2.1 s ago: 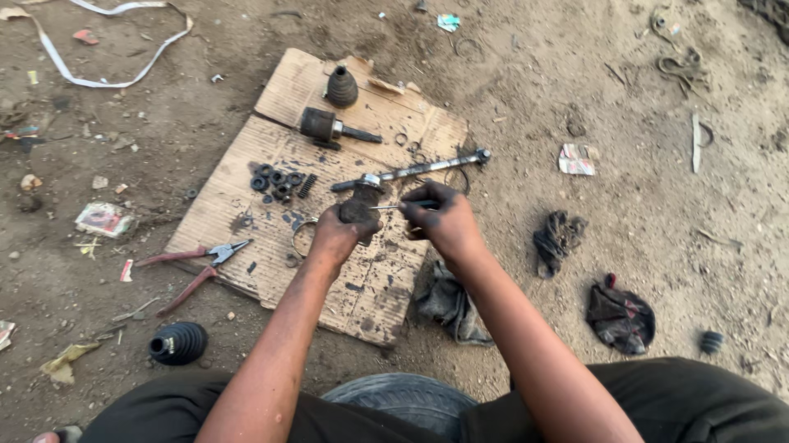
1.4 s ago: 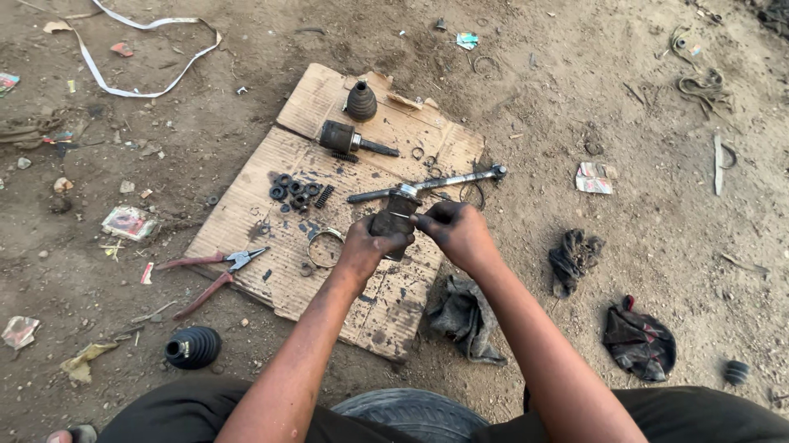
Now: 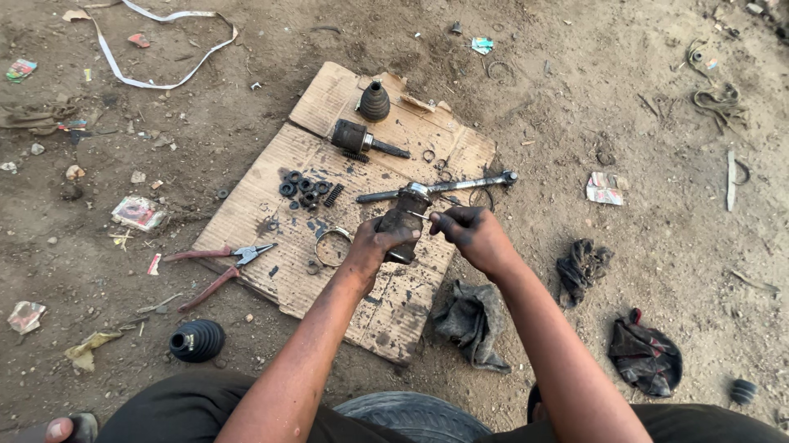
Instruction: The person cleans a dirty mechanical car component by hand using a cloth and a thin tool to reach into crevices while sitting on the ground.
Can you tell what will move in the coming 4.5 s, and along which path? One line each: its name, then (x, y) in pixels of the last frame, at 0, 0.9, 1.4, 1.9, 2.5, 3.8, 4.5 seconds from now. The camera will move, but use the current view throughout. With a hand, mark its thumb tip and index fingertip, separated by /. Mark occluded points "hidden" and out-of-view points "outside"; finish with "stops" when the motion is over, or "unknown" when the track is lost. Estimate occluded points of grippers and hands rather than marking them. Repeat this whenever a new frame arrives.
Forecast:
thin metal pick tool: (427, 218) (435, 223) (437, 220) (453, 205) (421, 228) (436, 207) (435, 211)
left hand: (413, 237)/(410, 233) (404, 234)/(410, 230) (407, 237)/(414, 232) (422, 236)/(424, 233) (414, 252)/(384, 212) (422, 245)/(383, 206) (413, 248)/(383, 201)
right hand: (435, 220)/(437, 234) (438, 223)/(439, 227) (448, 220)/(447, 227) (449, 212)/(456, 217) (432, 226)/(442, 235) (437, 222)/(443, 235) (442, 215)/(449, 227)

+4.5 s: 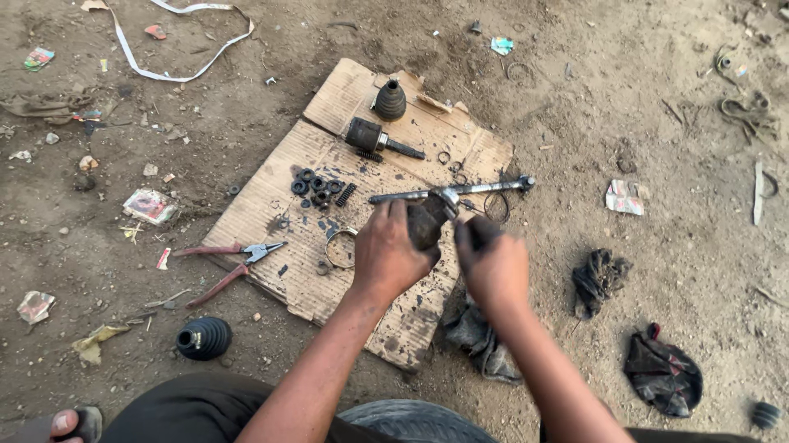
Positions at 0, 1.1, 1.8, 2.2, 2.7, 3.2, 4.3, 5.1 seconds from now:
greasy metal CV joint housing: (427, 219) (417, 205) (423, 215) (423, 217) (422, 213) (415, 214) stops
thin metal pick tool: (454, 215) (457, 216) (450, 217) (456, 214) (464, 209) (439, 223) (440, 227) (441, 220)
left hand: (428, 253)/(399, 203) (427, 237)/(392, 204) (432, 228)/(426, 215) (429, 227)/(427, 224) (430, 226)/(422, 218) (422, 225)/(421, 221) (410, 220)/(413, 211) (404, 215)/(415, 209)
right hand: (461, 220)/(467, 233) (453, 221)/(466, 234) (463, 225)/(468, 224) (458, 221)/(467, 225) (461, 216)/(474, 231) (448, 229)/(460, 242) (446, 237)/(458, 245) (447, 230)/(455, 233)

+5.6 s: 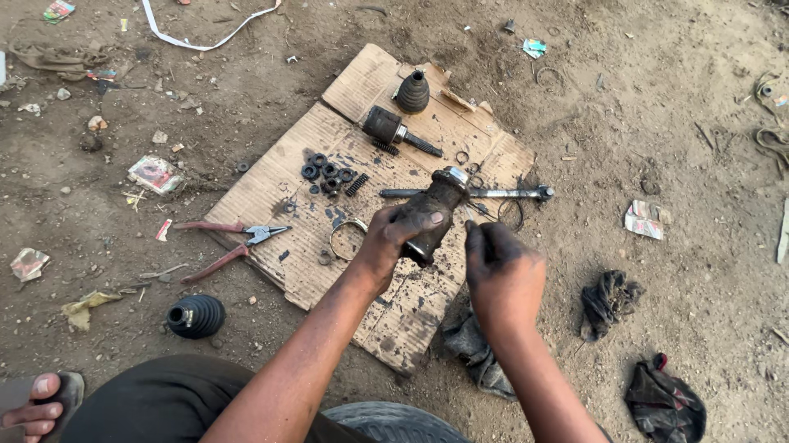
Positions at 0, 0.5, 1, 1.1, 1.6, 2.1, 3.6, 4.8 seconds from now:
greasy metal CV joint housing: (434, 215) (448, 225) (442, 219) (440, 218) (444, 219) (442, 218) (452, 227) (447, 240)
thin metal pick tool: (471, 223) (480, 213) (478, 217) (475, 214) (481, 217) (483, 224) (486, 228) hidden
left hand: (429, 222)/(436, 217) (450, 235)/(454, 228) (454, 241)/(437, 235) (452, 232)/(443, 220) (458, 240)/(431, 209) (462, 240)/(437, 229) (470, 261)/(422, 215) (458, 262)/(433, 249)
right hand: (472, 228)/(476, 240) (483, 222)/(492, 235) (483, 227)/(494, 239) (480, 226)/(494, 242) (483, 226)/(495, 233) (483, 235)/(499, 248) (487, 237)/(498, 246) (524, 216)/(533, 218)

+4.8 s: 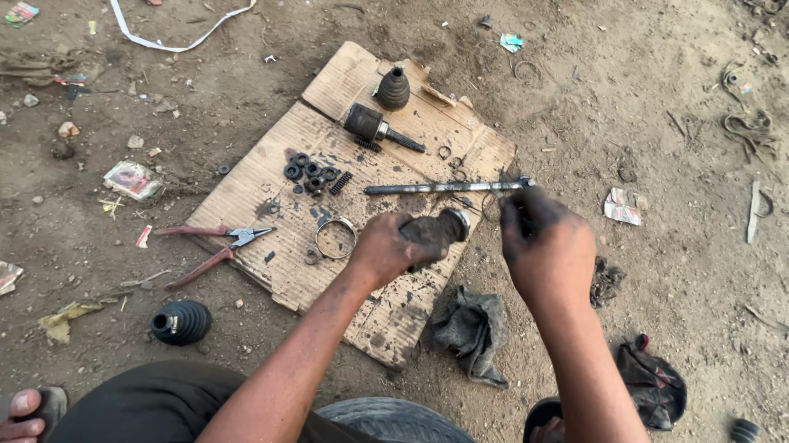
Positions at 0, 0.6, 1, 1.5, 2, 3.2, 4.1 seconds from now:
greasy metal CV joint housing: (433, 233) (436, 226) (464, 258) (449, 239) (437, 223) (425, 221) (444, 230)
left hand: (444, 254)/(419, 242) (450, 253)/(411, 219) (453, 296)/(443, 269) (453, 268)/(428, 254) (441, 220)/(437, 231) (402, 208)/(433, 212) (432, 217)/(448, 233)
right hand: (506, 205)/(515, 207) (473, 226)/(480, 222) (490, 214)/(499, 218) (504, 221)/(510, 216) (488, 218)/(493, 212) (473, 215)/(475, 207) (482, 219)/(475, 228)

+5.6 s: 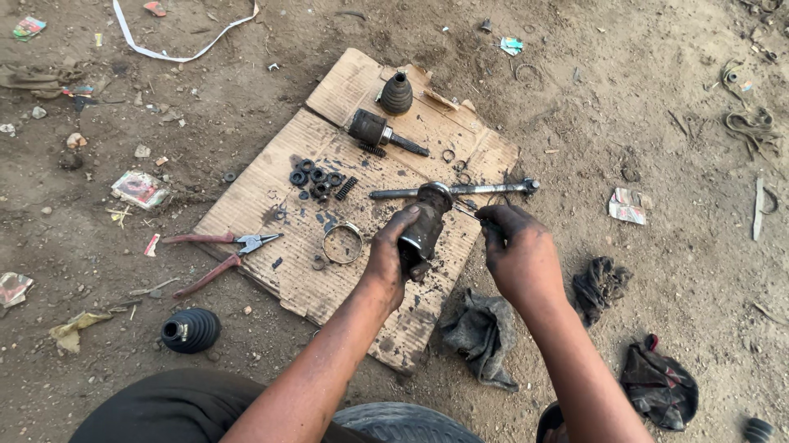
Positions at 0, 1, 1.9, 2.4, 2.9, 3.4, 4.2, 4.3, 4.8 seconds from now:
greasy metal CV joint housing: (423, 225) (435, 240) (419, 214) (422, 216) (432, 231) (460, 247) (411, 208) (407, 201) (411, 213)
thin metal pick tool: (473, 215) (471, 213) (465, 213) (463, 215) (479, 214) (482, 192) (476, 214) (465, 218) (457, 217)
left hand: (410, 212)/(423, 218) (426, 223)/(435, 228) (387, 199)/(435, 214) (387, 203)/(440, 220) (407, 218)/(439, 225) (426, 217)/(464, 243) (389, 189)/(398, 199) (382, 184)/(397, 194) (383, 195)/(410, 201)
right hand: (487, 228)/(483, 213) (478, 223)/(472, 195) (473, 224)/(468, 218) (471, 226)/(468, 218) (496, 215)/(494, 212) (525, 199)/(490, 197) (484, 219)/(477, 212) (473, 230)/(466, 218) (463, 228)/(457, 214)

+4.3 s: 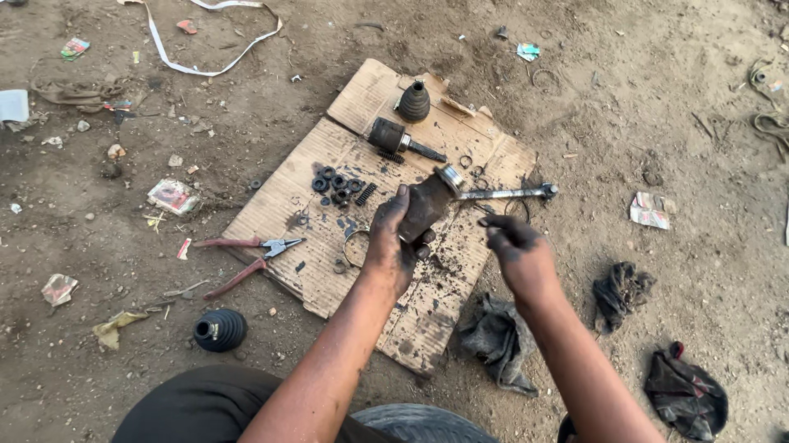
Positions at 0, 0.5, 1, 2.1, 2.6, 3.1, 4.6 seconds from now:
greasy metal CV joint housing: (425, 206) (430, 217) (431, 216) (430, 213) (437, 219) (438, 235) (459, 245)
thin metal pick tool: (482, 221) (475, 221) (471, 217) (473, 213) (485, 213) (501, 217) (509, 209)
left hand: (401, 190)/(415, 199) (402, 200)/(428, 205) (406, 203)/(432, 214) (404, 203)/(422, 207) (426, 202)/(423, 203) (437, 212)/(421, 210) (459, 232)/(453, 226)
right hand: (490, 233)/(483, 222) (481, 231)/(474, 218) (478, 231)/(475, 219) (479, 232)/(481, 223) (499, 222)/(496, 223) (508, 224)/(505, 209) (524, 216)/(521, 205)

